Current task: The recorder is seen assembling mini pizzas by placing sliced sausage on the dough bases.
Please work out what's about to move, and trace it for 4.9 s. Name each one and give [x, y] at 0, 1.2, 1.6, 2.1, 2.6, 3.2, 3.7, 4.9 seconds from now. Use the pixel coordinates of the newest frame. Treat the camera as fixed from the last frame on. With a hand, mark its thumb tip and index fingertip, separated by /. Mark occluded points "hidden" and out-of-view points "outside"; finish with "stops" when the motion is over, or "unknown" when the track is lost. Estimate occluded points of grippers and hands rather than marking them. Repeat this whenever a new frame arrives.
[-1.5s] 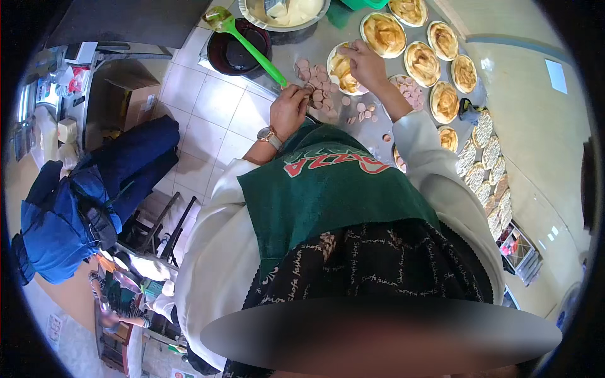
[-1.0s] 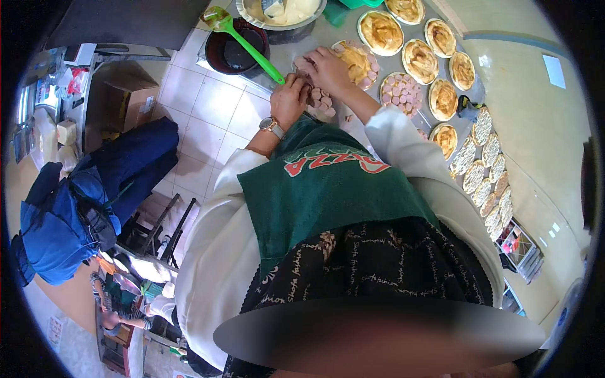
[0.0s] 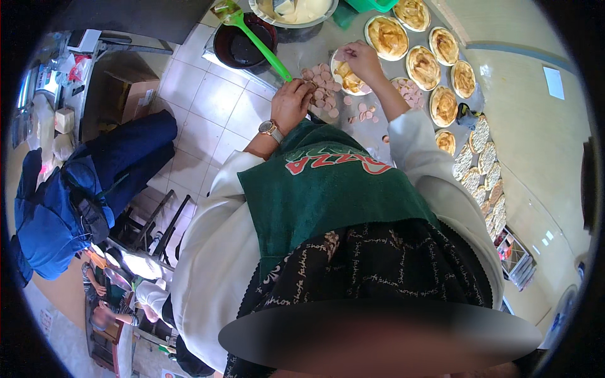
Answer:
left hand: [310, 96]/[312, 87] [312, 99]/[315, 90] [315, 101]/[314, 90] [316, 99]/[318, 90] [327, 95]/[329, 85] [340, 90]/[341, 84] [347, 85]/[348, 79] [306, 107]/[309, 102]
right hand: [341, 54]/[341, 51] [320, 84]/[317, 74] [347, 82]/[349, 75] [349, 88]/[349, 80] [350, 89]/[350, 83] [349, 91]/[352, 86] [353, 108]/[351, 93] [345, 97]/[346, 93]

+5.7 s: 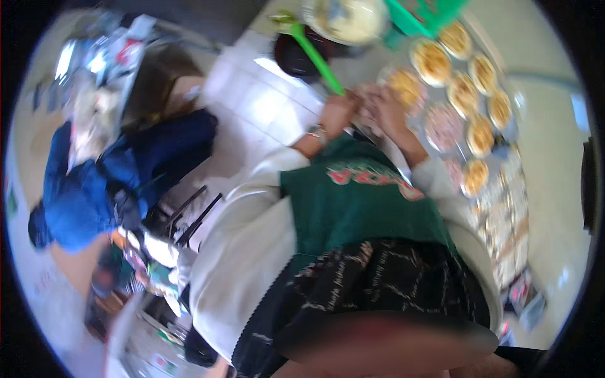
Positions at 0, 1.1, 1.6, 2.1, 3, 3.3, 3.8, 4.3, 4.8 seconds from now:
handful of pink sausage slices: hidden [361, 110] [363, 109] [375, 99] [382, 95] [352, 106] hidden hidden hidden
left hand: [353, 108]/[359, 104] [361, 108]/[363, 104] [368, 108]/[367, 104] [380, 98]/[381, 94] [384, 98]/[386, 86] [357, 108]/[358, 102] [346, 105]/[346, 99] [364, 118]/[366, 111] [377, 113]/[377, 101]
right hand: [370, 102]/[369, 93] [405, 83]/[407, 80] [400, 86]/[403, 83] [398, 81]/[400, 76] [405, 77]/[406, 75] [403, 78]/[405, 74] [374, 100]/[372, 91] [415, 80]/[416, 77] [384, 107]/[383, 103]

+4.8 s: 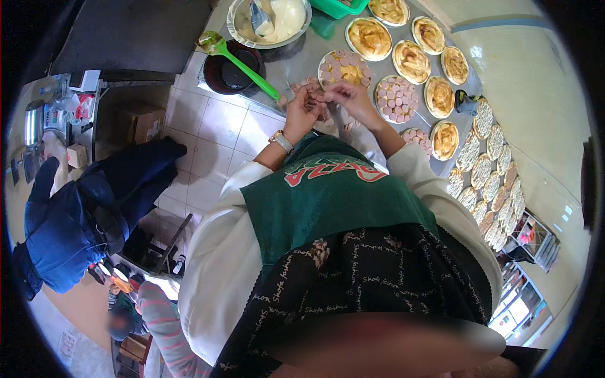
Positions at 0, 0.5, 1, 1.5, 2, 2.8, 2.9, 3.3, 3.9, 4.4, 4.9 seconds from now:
left hand: [322, 104]/[320, 92] [294, 108]/[293, 100] [314, 118]/[313, 108] [313, 119]/[314, 108] [312, 120]/[312, 110] [308, 118]/[308, 111] [308, 117]/[307, 110] [313, 120]/[313, 110] [311, 121]/[310, 114] stops
right hand: [329, 97]/[327, 92] [355, 70]/[358, 66] [327, 117]/[324, 107] [358, 83]/[357, 73] [363, 81]/[361, 77] [350, 91]/[351, 85] [337, 107]/[337, 100] [328, 115]/[325, 107] [351, 86]/[350, 77] [350, 70]/[350, 64] [341, 91]/[342, 87]

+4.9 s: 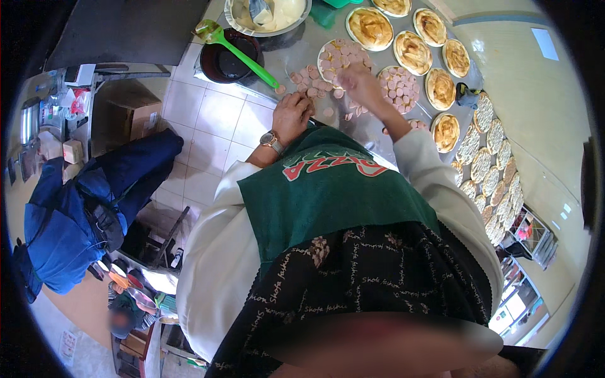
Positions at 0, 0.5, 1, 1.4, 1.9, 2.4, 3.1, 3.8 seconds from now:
left hand: [310, 112]/[310, 104] [313, 113]/[313, 105] [311, 114]/[311, 105] [307, 111]/[308, 105] [303, 107]/[304, 103] [302, 109]/[304, 103] [322, 109]/[330, 91] [321, 102]/[321, 89]
right hand: [342, 81]/[343, 76] [340, 96]/[342, 92] [346, 75]/[346, 70] [314, 112]/[314, 106] [353, 75]/[353, 71] [349, 74]/[351, 71] [339, 105]/[338, 97] [357, 103]/[358, 97]

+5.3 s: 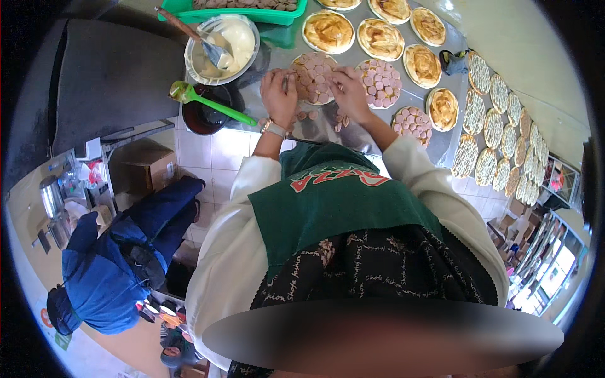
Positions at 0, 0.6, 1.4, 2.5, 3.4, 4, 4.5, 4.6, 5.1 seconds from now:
mini pizza with sausage slices: [315, 78] [315, 78] [315, 78] [320, 77] [327, 64] [309, 67] [295, 69] [288, 73] [280, 87]
sauced pizza base: [428, 26] [428, 26] [428, 26] [428, 26] [428, 26] [428, 26] [431, 26] [439, 30] [353, 73]
left hand: [290, 78]/[288, 73] [282, 140]/[281, 135] [277, 141]/[276, 137] [285, 49]/[284, 53] [295, 52]/[323, 43] unknown
right hand: [330, 83]/[326, 76] [307, 56]/[304, 54] [306, 51]/[305, 49] [350, 81]/[340, 88] [413, 45]/[388, 48] [460, 44]/[444, 45] [461, 40]/[439, 31] [468, 46]/[445, 35] [390, 56]/[356, 56]

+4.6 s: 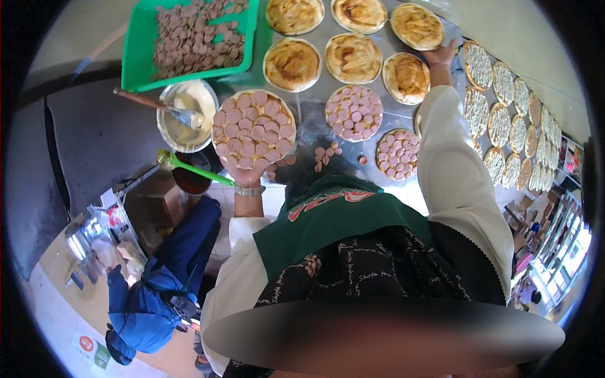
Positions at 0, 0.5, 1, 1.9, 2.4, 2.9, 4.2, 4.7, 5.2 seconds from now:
mini pizza with sausage slices: [253, 129] [247, 149] [267, 138] [421, 34] stops
sauced pizza base: [417, 26] [317, 116] [299, 134] stops
dark grey cloth with yellow trim: [442, 61] [442, 61] [442, 61] [449, 78] [483, 175] [429, 198] [446, 169] stops
left hand: [216, 142]/[236, 116] [212, 162]/[229, 137] [227, 145]/[252, 121] [408, 11]/[427, 18] [398, 8]/[392, 18] [389, 58]/[394, 64] [322, 92]/[322, 93] [329, 82]/[328, 98] [323, 90]/[330, 90]
right hand: [456, 38]/[428, 27] [360, 80]/[323, 87] [338, 95]/[336, 95] [446, 86]/[448, 77] [485, 169]/[487, 167] [434, 188]/[437, 190] [401, 125]/[398, 123] [382, 99]/[374, 103] [405, 91]/[369, 93]

